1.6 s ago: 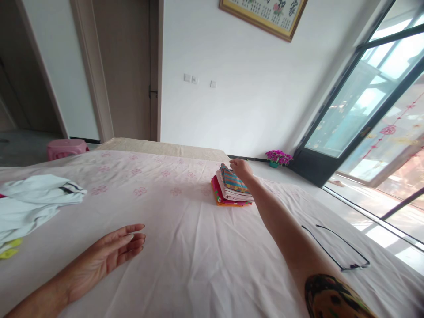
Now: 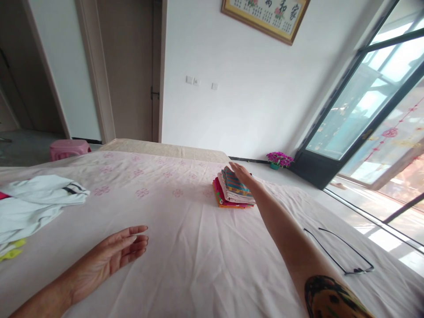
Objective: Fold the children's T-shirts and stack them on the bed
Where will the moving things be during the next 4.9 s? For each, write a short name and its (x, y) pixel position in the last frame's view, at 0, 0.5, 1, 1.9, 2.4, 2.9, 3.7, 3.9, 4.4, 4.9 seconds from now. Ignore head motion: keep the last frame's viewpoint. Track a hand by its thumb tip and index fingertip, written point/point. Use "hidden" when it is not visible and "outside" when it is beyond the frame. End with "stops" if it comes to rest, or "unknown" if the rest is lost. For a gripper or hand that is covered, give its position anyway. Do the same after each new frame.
white T-shirt with CHINA print: (40, 199) (40, 199) (40, 199) (50, 193) (66, 194) (132, 232) (134, 241) (156, 240) (162, 236) (157, 247)
left hand: (138, 236)/(146, 229) (138, 235)/(146, 229) (133, 237)/(142, 228) (48, 209)/(49, 201) (96, 195)/(97, 189) (92, 225)/(96, 213) (103, 228)/(106, 234) (118, 241)/(124, 248) (116, 240)/(129, 229) (93, 215)/(95, 214)
right hand: (232, 164)/(229, 168) (227, 173)/(229, 169) unknown

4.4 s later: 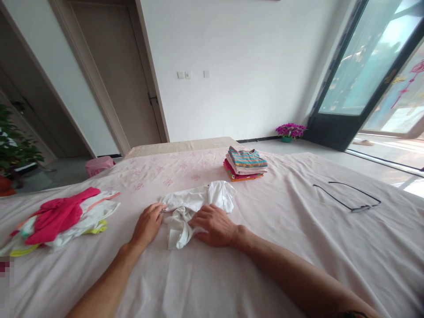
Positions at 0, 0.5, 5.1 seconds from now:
white T-shirt with CHINA print: (192, 207) (190, 213) (175, 214)
left hand: (161, 213)/(167, 206) (142, 199)/(143, 198) (141, 183)/(137, 178)
right hand: (197, 232)/(192, 225) (218, 208)/(211, 206) (208, 167)/(209, 161)

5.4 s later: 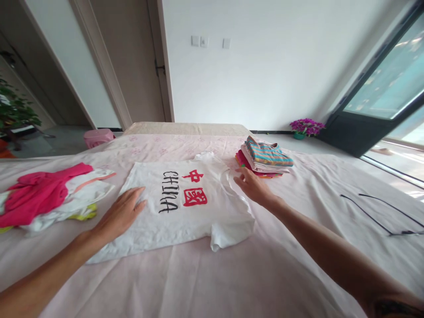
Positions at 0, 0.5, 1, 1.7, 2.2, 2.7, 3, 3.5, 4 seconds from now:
white T-shirt with CHINA print: (179, 203) (180, 201) (179, 203) (177, 203) (178, 185) (177, 186) (178, 198) stops
left hand: (145, 200)/(144, 188) (141, 220)/(142, 204) (147, 229)/(152, 208) (93, 264)/(113, 246) (120, 194)/(121, 190) unknown
right hand: (236, 179)/(235, 173) (242, 223)/(240, 197) (250, 221)/(240, 206) (257, 252)/(235, 251) (225, 175)/(227, 184) (235, 198)/(232, 181) (245, 205)/(237, 195) (210, 208)/(206, 192) (218, 200)/(216, 185)

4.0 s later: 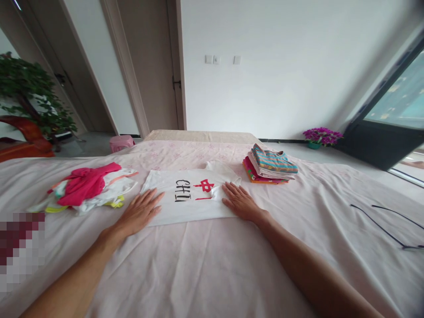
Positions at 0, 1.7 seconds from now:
right hand: (224, 200)/(223, 187) (235, 173)/(231, 173)

